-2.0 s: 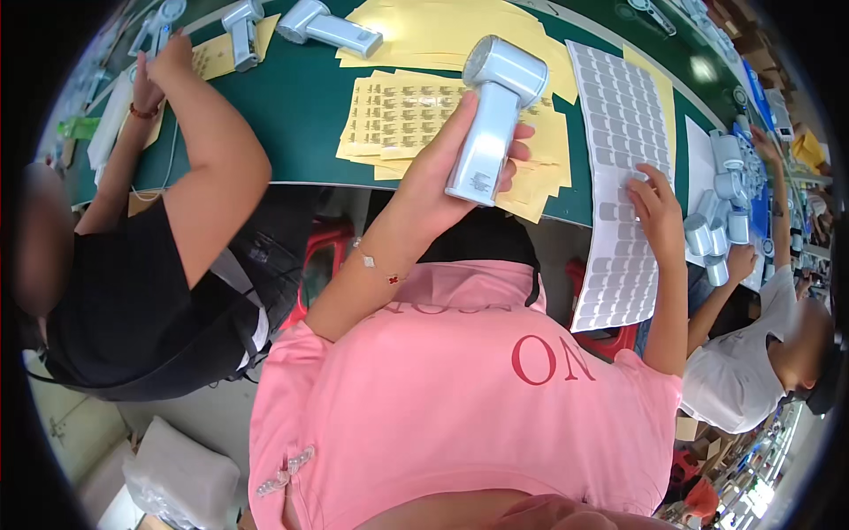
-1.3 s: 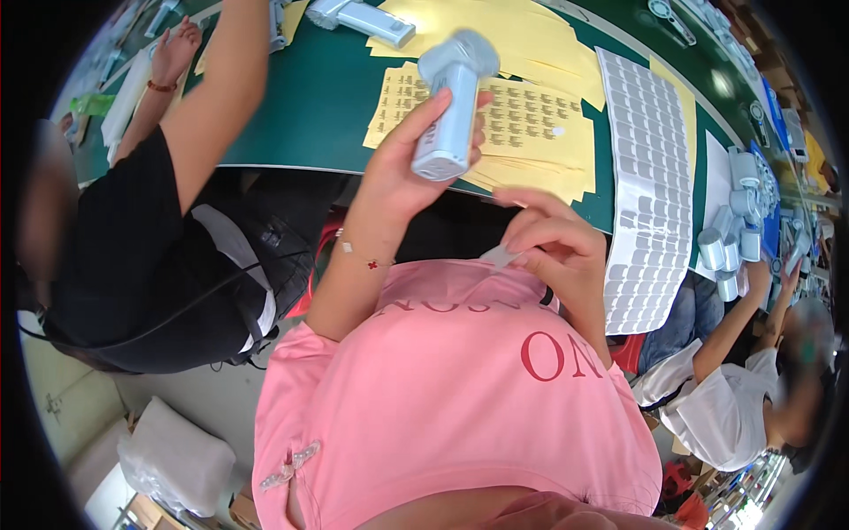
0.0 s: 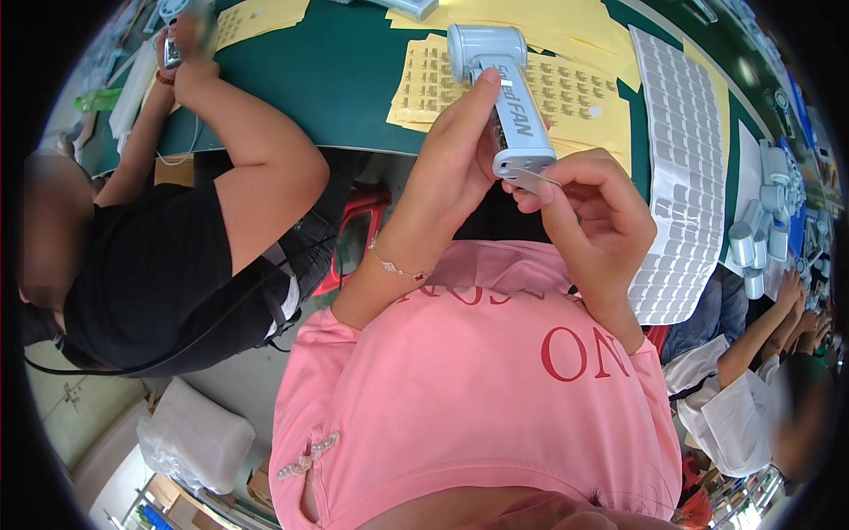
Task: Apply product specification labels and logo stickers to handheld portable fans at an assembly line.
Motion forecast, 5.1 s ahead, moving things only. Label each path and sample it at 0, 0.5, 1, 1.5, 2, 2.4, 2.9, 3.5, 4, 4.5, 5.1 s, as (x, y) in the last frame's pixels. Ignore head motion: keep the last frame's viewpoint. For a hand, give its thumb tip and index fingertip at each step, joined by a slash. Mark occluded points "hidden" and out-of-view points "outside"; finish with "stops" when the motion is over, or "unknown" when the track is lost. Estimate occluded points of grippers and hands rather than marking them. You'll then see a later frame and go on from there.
light blue handheld fan: (501, 95) (497, 97) (495, 94) (494, 95) (493, 93) (491, 85) (501, 86) outside stops
light blue handheld fan: hidden hidden hidden hidden hidden hidden hidden outside outside (649, 31) (516, 80)
left hand: (480, 70)/(525, 78) (478, 71)/(526, 81) (476, 70)/(526, 79) (477, 73)/(527, 82) (477, 74)/(528, 83) (471, 75)/(519, 82) (474, 80)/(514, 97) (470, 112)/(474, 78) (466, 171)/(485, 142) (529, 72)/(560, 87) (486, 41)/(517, 64)
right hand: (543, 187)/(545, 174) (539, 188)/(543, 172) (536, 184)/(540, 167) (537, 183)/(540, 167) (535, 181)/(540, 168) (531, 175)/(551, 153) (601, 107)/(563, 87) (453, 10)/outside (678, 1)/outside (644, 97)/(670, 64) (686, 190)/(687, 178)

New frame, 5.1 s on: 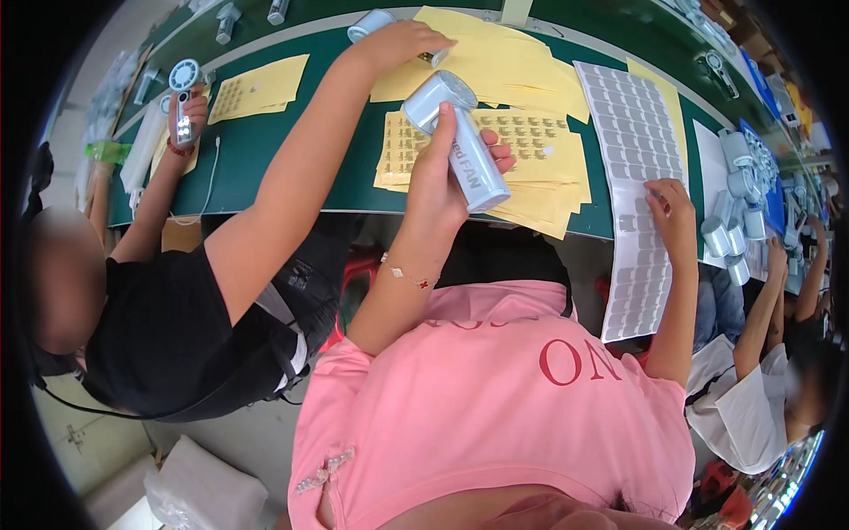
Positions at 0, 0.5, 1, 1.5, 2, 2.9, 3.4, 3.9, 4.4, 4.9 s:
light blue handheld fan: (458, 135) (467, 140) (447, 143) (427, 137) (424, 156) (421, 157) (417, 161) (417, 161) (413, 164) (389, 164)
small gray sticker: hidden (642, 197) (631, 200) (646, 247) (493, 211) (481, 204) (478, 203) (479, 203) (477, 202) (463, 204)
left hand: (440, 105)/(472, 119) (432, 113)/(472, 133) (433, 103)/(476, 118) (407, 105)/(467, 113) (419, 119)/(462, 129) (421, 122)/(464, 131) (419, 127)/(463, 136) (418, 128)/(463, 137) (416, 129)/(461, 138) (396, 139)/(435, 136)
right hand: (651, 199)/(649, 187) (641, 217)/(633, 201) (633, 228)/(629, 218) (656, 236)/(657, 208) (503, 221)/(504, 204) (491, 213)/(490, 199) (489, 212)/(488, 200) (488, 212)/(491, 200) (487, 210)/(491, 200) (470, 203)/(509, 149)

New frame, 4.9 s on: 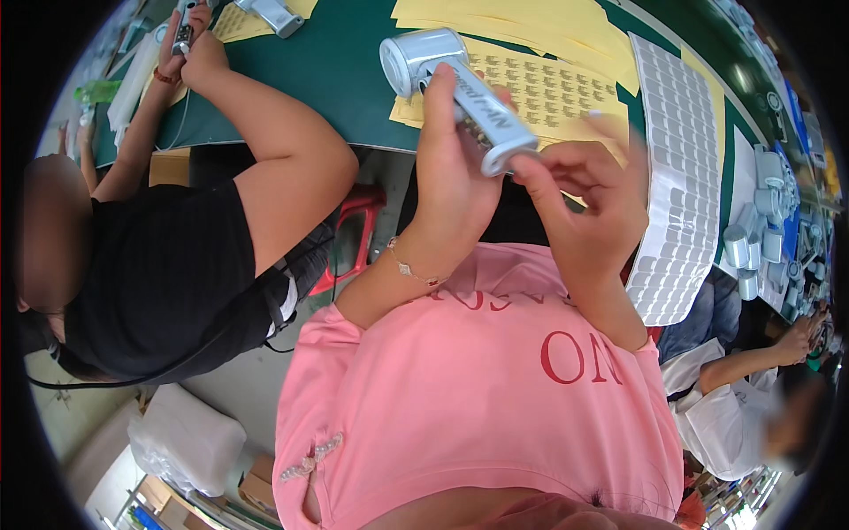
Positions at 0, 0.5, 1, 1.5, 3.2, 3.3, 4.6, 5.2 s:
light blue handheld fan: (460, 95) (431, 54) (572, 85) (562, 85) (500, 78) (493, 77) (509, 90) (508, 90)
small white applicator tab: (594, 113) (594, 112) (594, 116) (591, 146) (605, 159) (601, 159) (518, 162) (517, 163)
left hand: (439, 70)/(483, 76) (461, 48)/(465, 56) (593, 101)/(552, 98) (583, 104)/(539, 82) (481, 56)/(504, 60) (476, 53)/(502, 61) (476, 52)/(538, 72) (475, 51)/(543, 80)
right hand: (519, 161)/(577, 110) (598, 116)/(596, 111) (600, 123)/(605, 115) (601, 143)/(601, 144) (609, 160)/(605, 155) (601, 162)/(598, 156) (527, 163)/(526, 159) (521, 167)/(531, 164)

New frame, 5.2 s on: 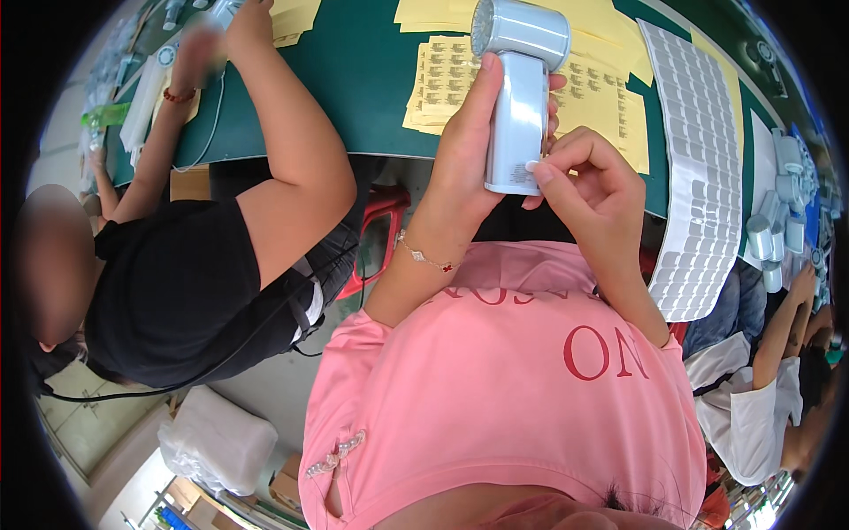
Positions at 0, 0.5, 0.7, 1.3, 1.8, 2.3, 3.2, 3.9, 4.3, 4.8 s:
light blue handheld fan: (519, 90) (508, 85) (508, 85) (494, 80) (487, 81) (475, 85) (478, 84) (501, 104) (520, 84) (539, 64)
small white applicator tab: (532, 166) (561, 171) (560, 152) (545, 124) (540, 135) (534, 151) (546, 119) (621, 216) (617, 181) (603, 118)
left hand: (480, 53)/(554, 77) (466, 48)/(539, 68) (463, 47)/(541, 66) (450, 53)/(510, 49) (437, 57)/(499, 48) (433, 71)/(482, 58) (435, 71)/(486, 57) (462, 85)/(523, 83) unknown
right hand: (537, 170)/(547, 166) (559, 174)/(573, 160) (563, 169)/(576, 147) (536, 171)/(552, 125) (536, 172)/(548, 132) (528, 167)/(541, 146) (536, 169)/(562, 126) (621, 229)/(631, 212) (608, 210)/(615, 200) (611, 127)/(614, 126)

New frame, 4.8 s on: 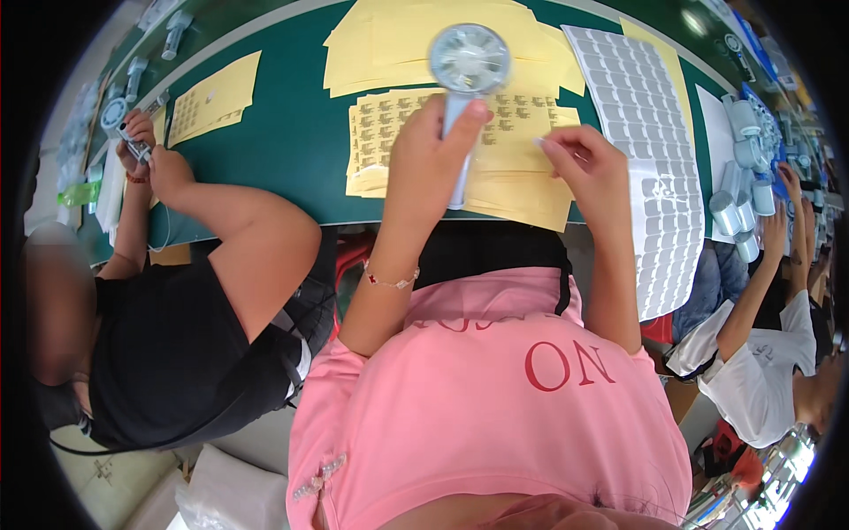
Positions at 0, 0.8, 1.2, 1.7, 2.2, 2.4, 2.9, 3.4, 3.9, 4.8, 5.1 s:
light blue handheld fan: (463, 106) (488, 112) (486, 110) (478, 107) (476, 114) (476, 104) (375, 118) (406, 139) (353, 121) (482, 105) (475, 109)
light blue handheld fan: hidden hidden hidden hidden hidden hidden outside outside outside (461, 24) (461, 24)
small white applicator tab: (539, 142) (532, 151) (529, 156) (519, 124) (524, 124) (527, 124) outside outside outside hidden hidden
left hand: (477, 102)/(470, 118) (511, 114)/(479, 128) (508, 111)/(482, 123) (499, 106)/(475, 126) (496, 108)/(473, 126) (497, 104)/(474, 120) (361, 122)/(383, 110) (409, 170)/(399, 154) (334, 139)/(364, 116) (496, 106)/(475, 115) (486, 109)/(476, 115)
right hand: (548, 148)/(551, 147) (523, 130)/(531, 126) (538, 155)/(544, 151) (522, 123)/(531, 121) (528, 133)/(537, 131) (537, 128)/(543, 129) outside outside outside (528, 117)/(535, 119) (520, 121)/(530, 121)

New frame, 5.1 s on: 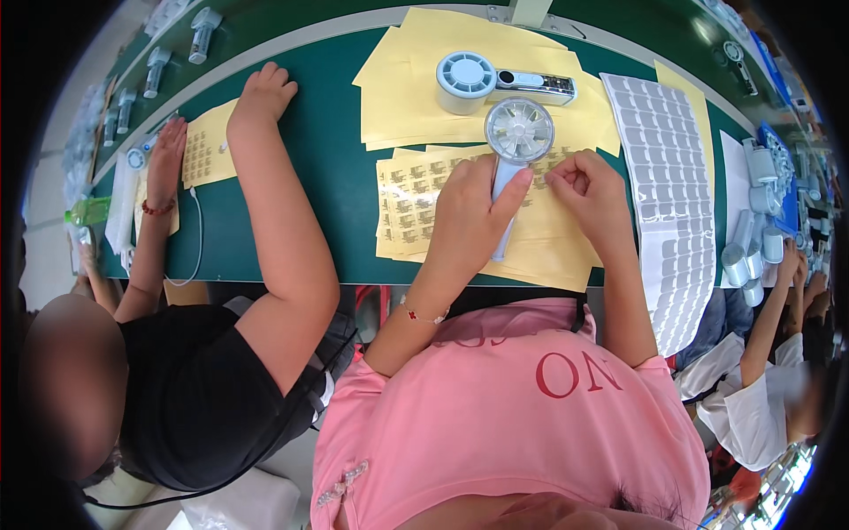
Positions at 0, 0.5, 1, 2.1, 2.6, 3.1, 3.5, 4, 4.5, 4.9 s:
light blue handheld fan: (509, 170) (506, 165) (476, 173) (486, 208) (484, 217) (482, 217) (482, 219) (478, 218) (437, 182) (343, 132)
small white applicator tab: hidden (556, 215) (589, 231) (509, 286) (507, 291) (506, 293) (502, 293) (501, 285) (499, 160) hidden
clear printed specification label: hidden hidden (576, 236) (498, 292) (494, 298) (493, 300) (491, 301) (492, 294) (467, 263) hidden
left hand: (523, 174)/(509, 173) (528, 172)/(504, 171) (437, 148)/(511, 158) (438, 173)/(524, 180) (433, 179)/(525, 184) (429, 181)/(522, 186) (429, 183)/(522, 188) (429, 185)/(511, 184) (384, 178)/(457, 149) (404, 208)/(382, 192)
right hand: (550, 177)/(560, 178) (565, 207)/(569, 206) (583, 232)/(585, 223) (513, 287)/(525, 280) (510, 292)/(523, 285) (509, 294)/(518, 285) (507, 295)/(520, 287) (507, 288)/(520, 287) (466, 264)/(504, 161) (380, 156)/(385, 82)

